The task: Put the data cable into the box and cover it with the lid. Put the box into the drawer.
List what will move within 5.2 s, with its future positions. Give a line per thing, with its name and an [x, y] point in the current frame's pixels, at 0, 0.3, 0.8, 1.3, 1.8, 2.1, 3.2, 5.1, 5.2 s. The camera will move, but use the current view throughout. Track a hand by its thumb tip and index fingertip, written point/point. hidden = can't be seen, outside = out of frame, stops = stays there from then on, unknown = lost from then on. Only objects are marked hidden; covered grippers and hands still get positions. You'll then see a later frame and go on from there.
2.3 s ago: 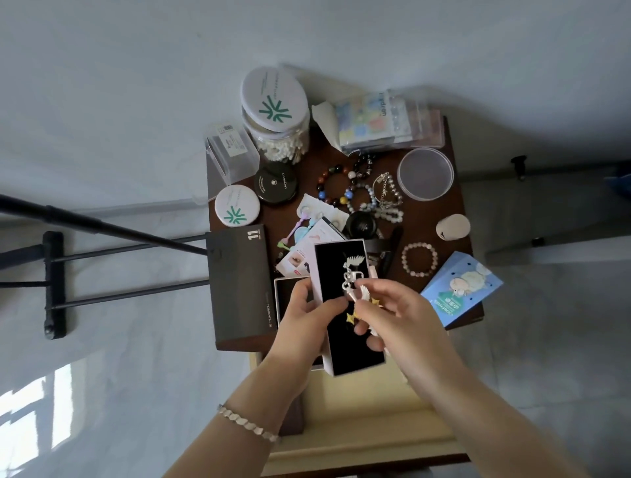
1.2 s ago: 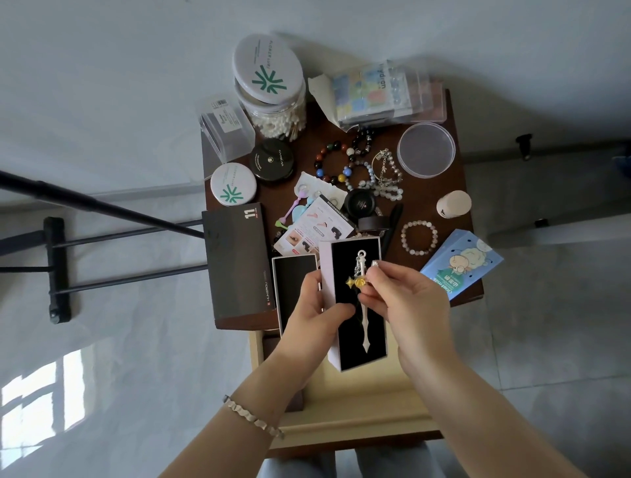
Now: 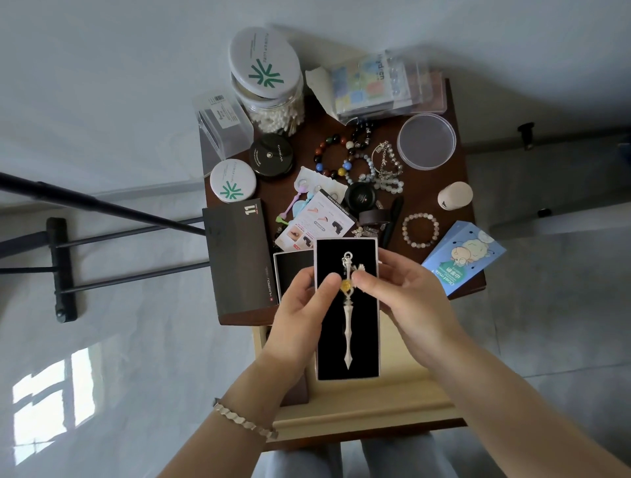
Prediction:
silver and gold wand pendant: [348, 309] [347, 306] [317, 315] [279, 303] [272, 302] [254, 308] [309, 313] hidden hidden
pink box base with black lining: [347, 309] [346, 309] [315, 321] [266, 310] [255, 308] [250, 316] [295, 327] [284, 381] [287, 387]
pink box lid: [293, 271] [293, 271] [293, 271] [293, 271] [293, 271] [293, 271] [333, 316] [286, 377] [287, 385]
left hand: [338, 274]/[347, 272] [339, 271]/[342, 271] [314, 279]/[311, 290] [258, 281]/[261, 293] [253, 283]/[242, 290] [235, 290]/[235, 292] [293, 294]/[300, 267] unknown
right hand: [348, 274]/[355, 248] [353, 273]/[355, 251] [320, 282]/[315, 262] [285, 317]/[287, 313] [281, 317]/[285, 312] [295, 299]/[296, 292] [309, 312]/[332, 278] [302, 371]/[308, 378] [303, 370]/[305, 370]

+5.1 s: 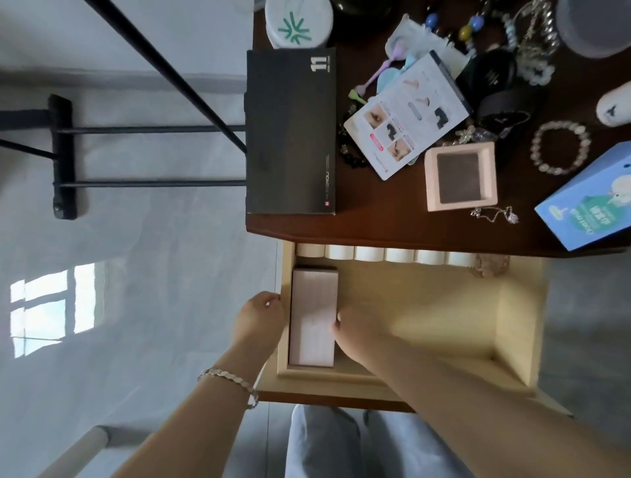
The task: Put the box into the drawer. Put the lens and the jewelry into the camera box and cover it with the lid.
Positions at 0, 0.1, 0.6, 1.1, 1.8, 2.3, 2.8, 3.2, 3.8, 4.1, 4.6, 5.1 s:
pink box base with black lining: [314, 321] [329, 332] stops
pink box lid: [314, 317] [331, 330] stops
black box sleeve marked 11: [291, 131] [291, 131] [288, 133] [372, 136] [402, 109] [380, 106] [234, 121] [347, 124] [295, 138] [302, 136] [346, 136] [371, 142]
black compartment tray: hidden hidden hidden hidden [397, 330] outside outside [494, 138] [403, 143] [411, 145] [469, 156] [505, 181]
round black lens case: [491, 75] [491, 75] [491, 75] [491, 75] [491, 75] [491, 75] [491, 75] [491, 75] [503, 60] [488, 69] [606, 26] [552, 138]
round black lens case: [507, 108] [507, 108] [507, 108] [507, 108] [507, 108] [507, 108] [507, 108] [507, 108] [522, 93] [511, 72] outside [627, 189]
right hand: [335, 315]/[340, 324] [344, 312]/[343, 314] [452, 190]/[430, 191] [520, 53]/[516, 26] unknown

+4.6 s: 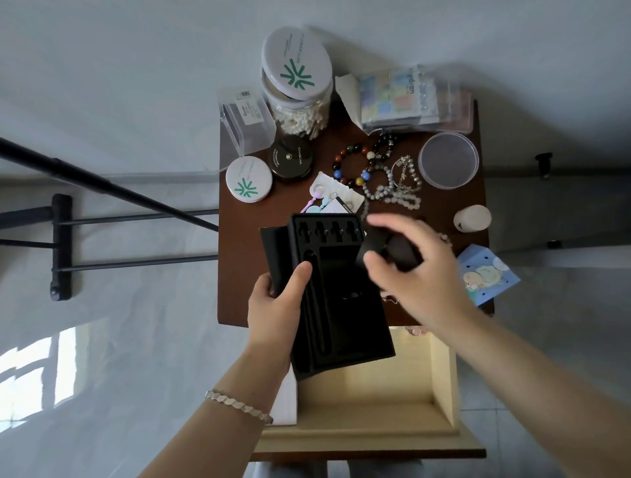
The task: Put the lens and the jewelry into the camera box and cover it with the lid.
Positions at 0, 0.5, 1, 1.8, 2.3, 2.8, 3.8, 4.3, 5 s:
black box sleeve marked 11: [277, 266] [294, 274] [292, 277] [268, 279] [250, 276] [280, 271] [296, 269] [248, 265] [266, 254]
black compartment tray: [341, 290] [359, 306] [356, 311] [332, 297] [316, 294] [342, 289] [356, 290] [305, 276] [321, 268]
round black lens case: [377, 244] [374, 288] [368, 294] [338, 275] [321, 271] [356, 271] [367, 269] [310, 256] [327, 252]
round black lens case: [402, 252] [414, 316] [410, 333] [355, 326] [339, 319] [365, 326] [373, 326] [325, 303] [338, 299]
black lens pen: [408, 241] [408, 241] [408, 241] [414, 239] [401, 224] [327, 301] [330, 299] [283, 291] [301, 287]
left hand: [305, 260]/[301, 268] [324, 275]/[319, 281] [322, 285]/[317, 292] [299, 277]/[301, 279] [284, 274]/[285, 274] [320, 278]/[316, 269] [344, 306]/[327, 267] [286, 265]/[282, 256] [304, 258]/[295, 249]
right hand: [367, 257]/[362, 219] [388, 308]/[379, 282] [388, 344]/[373, 296] [406, 249]/[414, 243] [390, 248]/[403, 235] [325, 322]/[332, 295] [378, 269]/[376, 249] [388, 237]/[385, 226] [379, 245]/[375, 237]

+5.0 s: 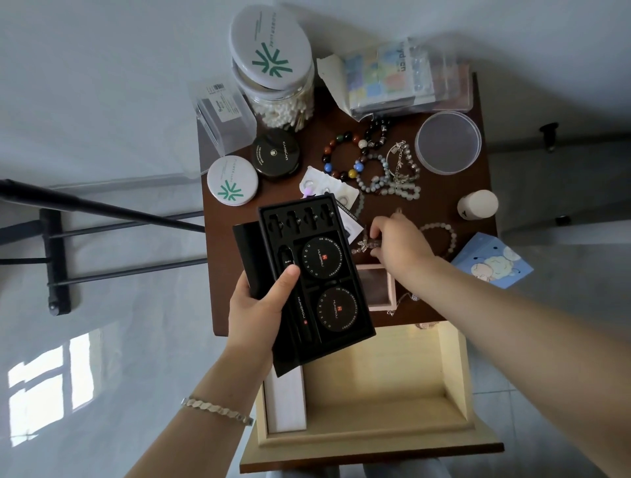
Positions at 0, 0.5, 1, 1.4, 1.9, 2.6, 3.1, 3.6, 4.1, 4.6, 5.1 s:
black box sleeve marked 11: [254, 266] [263, 267] [263, 274] [261, 282] [272, 279] [320, 299] [339, 320] [354, 330] [379, 321] [390, 324] [380, 326]
black compartment tray: [315, 276] [324, 281] [327, 285] [324, 291] [336, 295] [377, 331] [398, 350] [412, 363] [436, 359] [435, 359] [442, 361]
round black lens case: [321, 257] [329, 261] [332, 266] [330, 270] [341, 275] [389, 315] [410, 329] [424, 343] [450, 343] [444, 345] [453, 338]
round black lens case: [336, 309] [344, 311] [349, 318] [345, 322] [356, 328] [389, 374] [414, 390] [427, 406] [445, 405] [437, 402] [458, 404]
black lens pen: [297, 296] [307, 298] [309, 309] [308, 314] [317, 320] [359, 359] [389, 388] [404, 405] [426, 397] [433, 399] [440, 402]
small clear plastic piece: [399, 216] [399, 216] [399, 216] [394, 211] [411, 255] [405, 267] [424, 275] [439, 289] [471, 292] [469, 289] [467, 286]
left hand: [296, 267]/[286, 257] [304, 267]/[292, 263] [307, 274]/[295, 268] [303, 279]/[294, 272] [315, 281]/[303, 274] [361, 316]/[343, 298] [386, 333]/[368, 311] [400, 347]/[380, 321] [425, 347]/[393, 311] [429, 343]/[394, 311] [428, 342]/[401, 314]
right hand: [378, 241]/[374, 232] [410, 226]/[403, 222] [403, 224]/[395, 226] [386, 210]/[395, 216] [419, 247]/[415, 255] [408, 264]/[401, 254] [424, 272]/[420, 273] [431, 283]/[432, 288] [466, 285]/[463, 294] [467, 298]/[476, 308] [457, 277]/[464, 285]

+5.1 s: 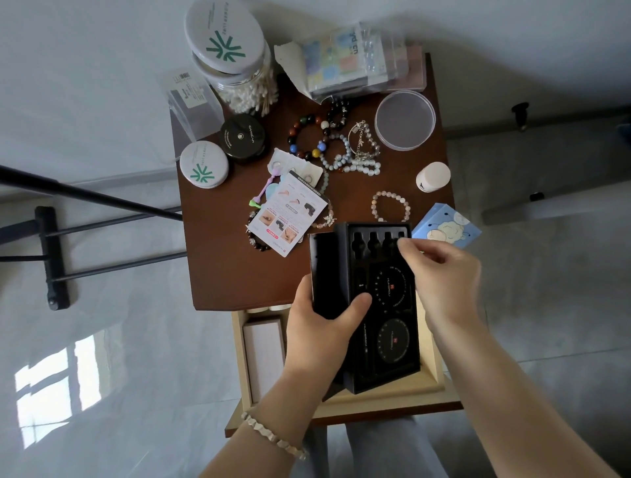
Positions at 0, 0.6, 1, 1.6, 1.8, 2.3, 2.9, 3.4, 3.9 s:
black box sleeve marked 11: [326, 279] [311, 275] [315, 282] [323, 280] [322, 280] [314, 280] [306, 276] [315, 280] [304, 282]
black compartment tray: [381, 306] [368, 299] [366, 309] [365, 307] [362, 308] [355, 305] stops
round black lens case: [389, 286] [377, 282] [376, 295] [376, 295] [374, 295] [368, 292] [367, 287] [370, 293] [363, 292]
round black lens case: [392, 341] [380, 336] [376, 347] [370, 345] stops
black lens pen: [365, 330] [350, 324] [349, 336] [347, 338] [346, 338] [340, 332] [339, 327] [347, 332] [341, 333]
small clear plastic piece: [402, 239] [389, 237] hidden hidden hidden hidden [381, 245] hidden hidden
small clear plastic piece: hidden hidden [404, 246] [381, 248] [382, 246] [375, 246] [367, 245] [365, 247] [363, 249]
left hand: [369, 291]/[345, 268] [355, 286]/[332, 267] [355, 296]/[330, 277] [358, 295]/[329, 268] [356, 295]/[328, 270] [350, 297]/[326, 275] [344, 291]/[322, 272] [352, 294]/[328, 273] [344, 294]/[320, 277]
right hand: [400, 236]/[403, 240] [410, 233]/[401, 228] [398, 249]/[390, 227] [381, 245]/[382, 244] [381, 245]/[381, 241] [375, 246]/[376, 241] [404, 237]/[407, 212] [369, 251]/[367, 236] [377, 258]/[368, 246]

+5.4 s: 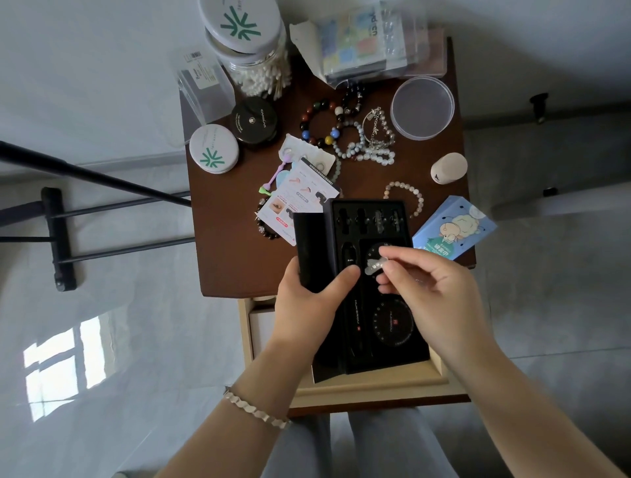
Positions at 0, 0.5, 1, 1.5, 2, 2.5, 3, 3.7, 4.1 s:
black box sleeve marked 11: [313, 258] [308, 252] [315, 250] [318, 252] [329, 255] [338, 261] [337, 260] [341, 266] [340, 267]
black compartment tray: [377, 286] [370, 274] [375, 276] [375, 279] [376, 291] [387, 295] [387, 294] [384, 305] [381, 302]
round black lens case: [385, 256] [380, 247] [387, 249] [386, 253] [389, 268] [393, 283] [396, 282] [397, 291] hidden
round black lens case: [393, 321] [391, 310] [391, 317] [385, 323] [379, 333] [397, 335] [397, 336] [393, 346] [387, 343]
black lens pen: [355, 301] [355, 293] [357, 300] [355, 310] [353, 321] [370, 324] [370, 325] [369, 335] [367, 332]
small clear plastic piece: [396, 222] [392, 207] [404, 211] [406, 221] [416, 238] hidden hidden hidden hidden
small clear plastic piece: [380, 222] [376, 209] [387, 211] [389, 219] [401, 235] hidden hidden hidden hidden
small clear plastic piece: [375, 265] [370, 254] [361, 258] [354, 264] [366, 266] [386, 228] [391, 232] [394, 242] [378, 244]
left hand: [355, 264]/[335, 251] [356, 257]/[337, 249] [364, 263]/[343, 243] [367, 268]/[339, 241] [372, 284]/[344, 255] [380, 285]/[352, 258] [381, 283]/[352, 254] [381, 292]/[350, 262] [381, 290]/[350, 259]
right hand: [382, 261]/[375, 245] [375, 255]/[372, 236] [367, 265]/[364, 247] [363, 269]/[353, 256] [359, 264]/[364, 269] [388, 224]/[390, 226] [394, 238]/[392, 223] [396, 232]/[408, 225] [389, 251]/[385, 230]

